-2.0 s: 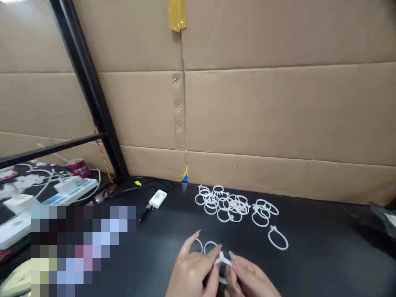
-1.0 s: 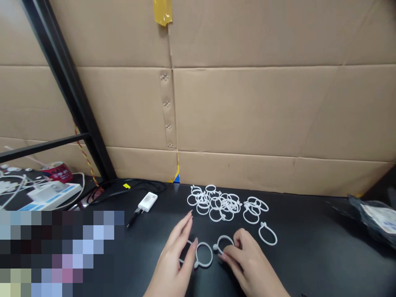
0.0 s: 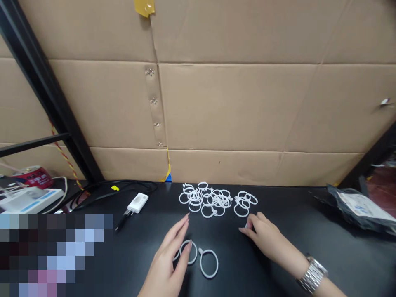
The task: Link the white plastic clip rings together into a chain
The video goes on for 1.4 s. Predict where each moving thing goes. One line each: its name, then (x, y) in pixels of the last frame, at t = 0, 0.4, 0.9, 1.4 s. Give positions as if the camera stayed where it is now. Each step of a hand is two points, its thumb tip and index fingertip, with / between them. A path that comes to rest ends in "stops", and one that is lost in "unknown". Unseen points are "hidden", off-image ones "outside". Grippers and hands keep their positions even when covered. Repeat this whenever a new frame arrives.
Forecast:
white plastic clip ring: (247, 226) (234, 224) (201, 267) (200, 265)
left hand: (188, 243)/(193, 221) (191, 246)/(198, 227) (202, 258)/(211, 253) (196, 257)/(205, 257)
right hand: (244, 227)/(250, 232) (236, 225)/(240, 232) (212, 270)/(217, 276) (207, 272)/(208, 287)

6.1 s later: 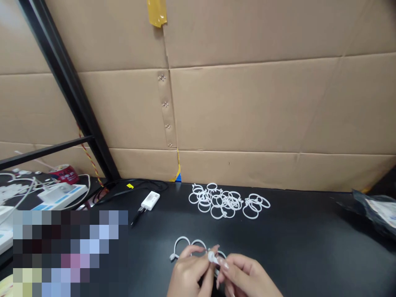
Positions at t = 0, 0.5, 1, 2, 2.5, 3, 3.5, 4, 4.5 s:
white plastic clip ring: (217, 262) (225, 238) (218, 246) stops
white plastic clip ring: (251, 212) (251, 212) (251, 212) (251, 214) (221, 257) (210, 258) (214, 269) (210, 266) (215, 263)
left hand: (216, 257)/(227, 255) (199, 247)/(203, 222) (196, 242)/(202, 221) (198, 244)/(207, 228) (214, 259)/(222, 253) (206, 248)/(211, 248) (209, 256)/(214, 256) (210, 259)/(221, 255) (205, 259)/(216, 268)
right hand: (221, 261)/(221, 286) (229, 240)/(233, 253) (225, 260)/(217, 262) (249, 215)/(254, 222) (219, 278)/outside (221, 264)/(218, 257) (216, 284)/(215, 284) unknown

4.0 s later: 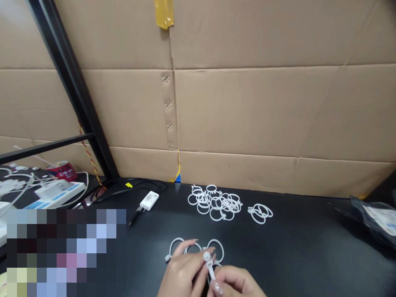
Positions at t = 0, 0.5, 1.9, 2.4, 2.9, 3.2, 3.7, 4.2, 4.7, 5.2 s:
white plastic clip ring: (210, 268) (214, 265) (215, 267) (215, 272) (217, 261) (227, 241) (235, 255) stops
left hand: (209, 261)/(220, 258) (203, 262)/(214, 270) (210, 263)/(222, 251) (211, 267)/(223, 255) (211, 261)/(225, 245) (202, 251)/(198, 216) (194, 246)/(199, 221) (195, 246)/(202, 227) stops

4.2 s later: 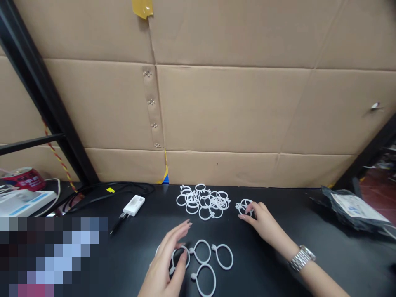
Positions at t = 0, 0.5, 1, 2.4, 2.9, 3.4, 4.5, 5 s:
white plastic clip ring: (247, 205) (247, 207) (245, 209) (253, 202) (250, 208) (246, 203) (198, 269) (197, 278)
white plastic clip ring: (243, 207) (243, 207) (239, 209) (247, 207) (240, 212) (241, 221) stops
white plastic clip ring: (245, 213) (245, 213) (246, 213) (251, 219) stops
left hand: (183, 249)/(190, 228) (183, 249)/(191, 228) (182, 248)/(191, 228) (184, 251)/(194, 231) (185, 250)/(195, 231) (184, 251)/(196, 235) (192, 263)/(207, 262) (195, 265)/(205, 262)
right hand: (243, 213)/(247, 213) (240, 214)/(247, 219) (249, 202)/(247, 208) (248, 207)/(253, 216) (246, 206)/(257, 220) (249, 200)/(257, 218) (207, 259)/(214, 283) unknown

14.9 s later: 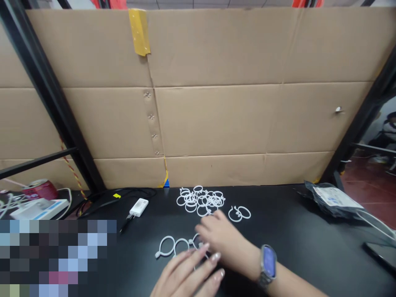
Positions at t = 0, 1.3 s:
white plastic clip ring: (244, 213) (228, 208)
left hand: (205, 283)/(222, 275) (183, 234)/(191, 220)
right hand: (202, 237)/(202, 241) (234, 208)/(236, 212)

